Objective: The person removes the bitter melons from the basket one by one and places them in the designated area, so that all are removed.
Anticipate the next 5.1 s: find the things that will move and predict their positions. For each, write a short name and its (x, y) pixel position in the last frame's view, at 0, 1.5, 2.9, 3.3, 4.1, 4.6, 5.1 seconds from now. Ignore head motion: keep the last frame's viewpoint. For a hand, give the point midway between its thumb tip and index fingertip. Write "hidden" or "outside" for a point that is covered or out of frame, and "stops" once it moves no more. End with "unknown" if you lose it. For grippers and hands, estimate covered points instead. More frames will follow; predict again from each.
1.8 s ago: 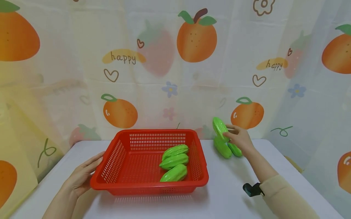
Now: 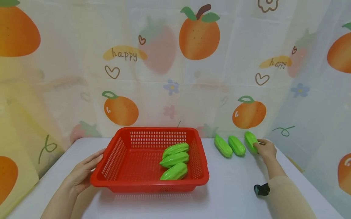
right hand: (253, 142) (251, 144) (245, 128) (230, 125) (200, 126) (188, 126) (176, 115)

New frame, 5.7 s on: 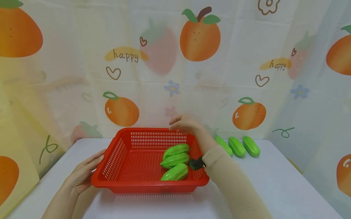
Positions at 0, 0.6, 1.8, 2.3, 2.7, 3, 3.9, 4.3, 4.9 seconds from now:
green bitter melon: (177, 150) (177, 150) (173, 151) (172, 151) (171, 151) (171, 150) (167, 141) (167, 134) (173, 123)
right hand: (166, 127) (169, 139) (170, 148) (171, 150) (171, 150) (171, 148) (166, 139) (166, 133) (173, 125)

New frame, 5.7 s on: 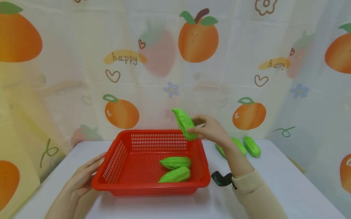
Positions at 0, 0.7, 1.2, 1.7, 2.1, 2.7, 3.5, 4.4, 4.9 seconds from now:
green bitter melon: (185, 124) (210, 130) (225, 140) (231, 147) (237, 151) (241, 163) (241, 173) stops
right hand: (185, 126) (209, 132) (224, 141) (231, 149) (237, 153) (240, 161) (241, 171) stops

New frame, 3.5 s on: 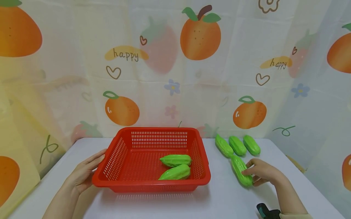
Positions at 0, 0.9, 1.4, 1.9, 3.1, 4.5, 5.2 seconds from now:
right hand: (240, 170) (239, 170) (238, 170) (239, 167) (228, 152) (184, 144) (173, 145)

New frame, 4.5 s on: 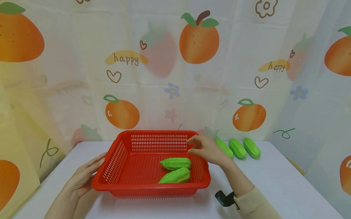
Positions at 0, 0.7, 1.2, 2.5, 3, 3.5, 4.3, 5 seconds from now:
green bitter melon: (176, 164) (176, 164) (176, 164) (175, 164) (174, 163) (174, 163) (172, 158) (172, 144)
right hand: (184, 147) (173, 148) (169, 149) (169, 160) (170, 162) (171, 161) (168, 154) (169, 141)

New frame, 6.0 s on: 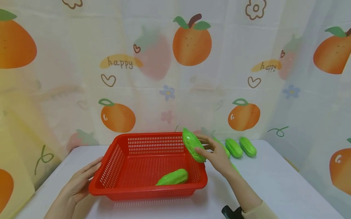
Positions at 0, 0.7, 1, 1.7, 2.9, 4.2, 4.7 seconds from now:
green bitter melon: (194, 145) (212, 147) (218, 146) (238, 141) (250, 161) (249, 172) (249, 172)
right hand: (191, 142) (210, 144) (216, 142) (236, 138) (246, 156) (246, 166) (245, 166)

